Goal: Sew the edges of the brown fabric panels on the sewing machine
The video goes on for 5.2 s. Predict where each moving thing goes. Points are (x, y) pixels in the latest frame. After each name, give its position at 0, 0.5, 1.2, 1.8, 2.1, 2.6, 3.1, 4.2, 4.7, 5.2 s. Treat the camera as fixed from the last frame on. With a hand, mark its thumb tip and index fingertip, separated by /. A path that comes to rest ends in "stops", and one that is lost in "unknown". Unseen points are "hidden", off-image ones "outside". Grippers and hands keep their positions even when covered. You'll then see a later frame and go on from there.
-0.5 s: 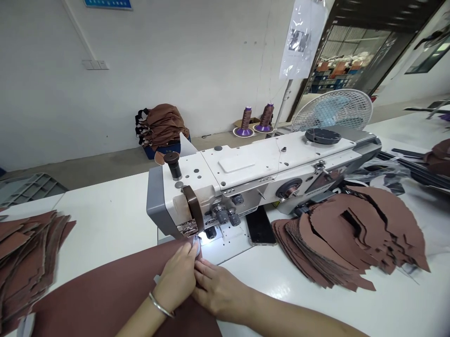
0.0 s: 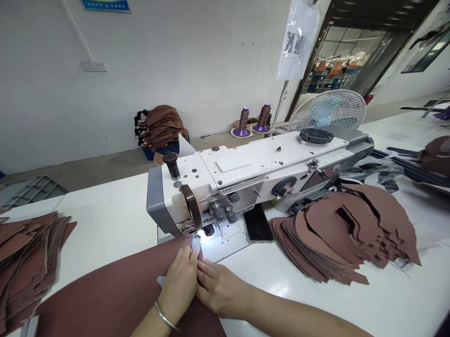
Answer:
large brown fabric panel: (123, 295) (125, 285) (129, 283) (127, 278) (128, 275) (126, 264) (122, 263) (119, 247) (124, 236) (122, 237)
right hand: (197, 292)/(193, 281) (197, 281)/(193, 274) (200, 277)/(200, 276) (200, 275)/(196, 269) (200, 274)/(195, 266) (199, 272)/(193, 261) (201, 280)/(195, 268) (196, 284)/(189, 272) (192, 278)/(185, 262) (192, 277)/(185, 261)

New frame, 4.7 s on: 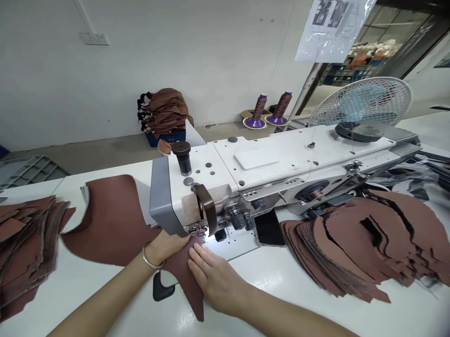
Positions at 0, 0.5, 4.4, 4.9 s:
small grey-backed brown fabric strip: hidden hidden (336, 246) (354, 256)
right hand: (195, 278)/(188, 261) (195, 277)/(189, 260) (355, 270)/(348, 266) (381, 277)/(363, 278)

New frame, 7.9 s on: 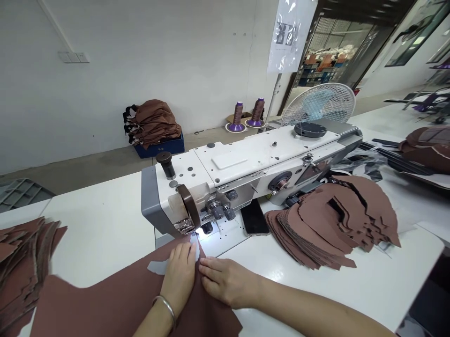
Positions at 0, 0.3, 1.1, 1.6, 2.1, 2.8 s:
large brown fabric panel: (127, 301) (129, 298) (123, 283) (121, 276) (121, 275) (121, 261)
small grey-backed brown fabric strip: (179, 258) (181, 257) (179, 249) (177, 245) (189, 242) (192, 242)
left hand: (187, 256)/(195, 246) (189, 255)/(196, 244) (186, 248)/(194, 241) (186, 245)/(192, 240) (188, 245)/(193, 243) (187, 251)/(194, 246)
right hand: (207, 289)/(203, 279) (206, 283)/(204, 275) (202, 275)/(196, 265) (201, 281)/(196, 269) (197, 272)/(192, 259) (195, 279)/(190, 267)

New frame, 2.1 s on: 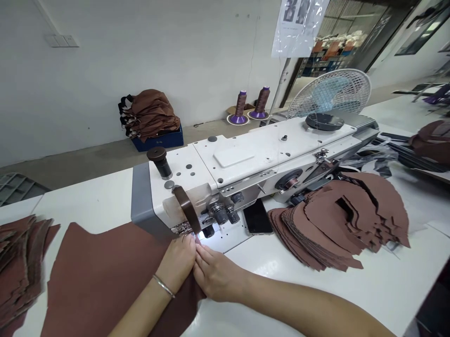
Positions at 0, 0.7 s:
large brown fabric panel: (116, 279) (116, 264)

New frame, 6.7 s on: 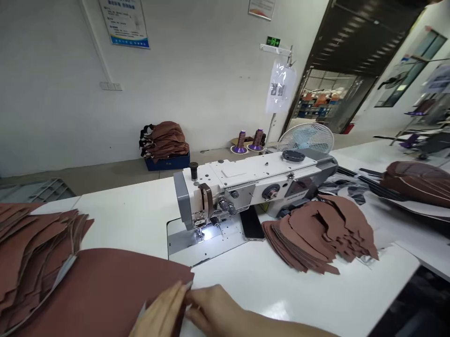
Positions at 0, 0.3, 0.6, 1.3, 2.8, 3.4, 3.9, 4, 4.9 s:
large brown fabric panel: (109, 295) (97, 299) (110, 298) (140, 279) (144, 270) (147, 265) (148, 264) (148, 262) (146, 254)
small grey-backed brown fabric strip: (63, 271) (58, 274) (56, 286) (79, 289) (84, 279) (90, 269) (97, 260) (97, 257) (106, 240)
small grey-backed brown fabric strip: (144, 310) (153, 277) (167, 257) (197, 243) (197, 242) (198, 240) (197, 243) (197, 243) (200, 240)
left hand: (164, 315)/(178, 286) (162, 286)/(180, 267) (169, 264)/(183, 251) (193, 254)/(200, 241) (196, 253)/(200, 245) (196, 246)/(201, 246) (187, 244)/(196, 243) (187, 243)/(196, 242) (196, 241)/(198, 244)
right hand: (183, 313)/(185, 310) (159, 336)/(156, 321) (179, 301)/(173, 284) (200, 266)/(197, 263) (203, 263)/(200, 261) (203, 261)/(201, 260) (205, 260)/(202, 258) (205, 260)/(201, 257) (203, 258)/(200, 252)

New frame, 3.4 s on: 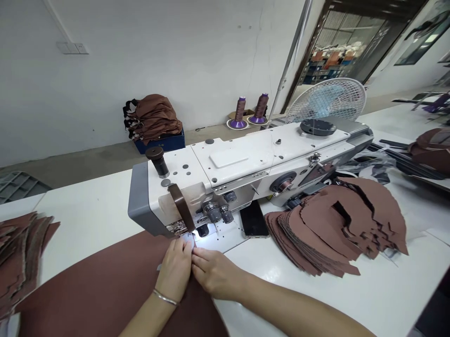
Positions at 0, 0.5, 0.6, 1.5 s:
large brown fabric panel: (116, 288) (118, 287) (118, 284) (114, 275)
small grey-backed brown fabric strip: (13, 323) (26, 304) (27, 300) (41, 272)
left hand: (184, 252)/(192, 248) (173, 249)/(186, 244) (174, 248)/(186, 243) (184, 245)/(188, 245)
right hand: (192, 272)/(191, 268) (194, 273)/(191, 267) (194, 273)/(190, 266) (193, 269)/(188, 260)

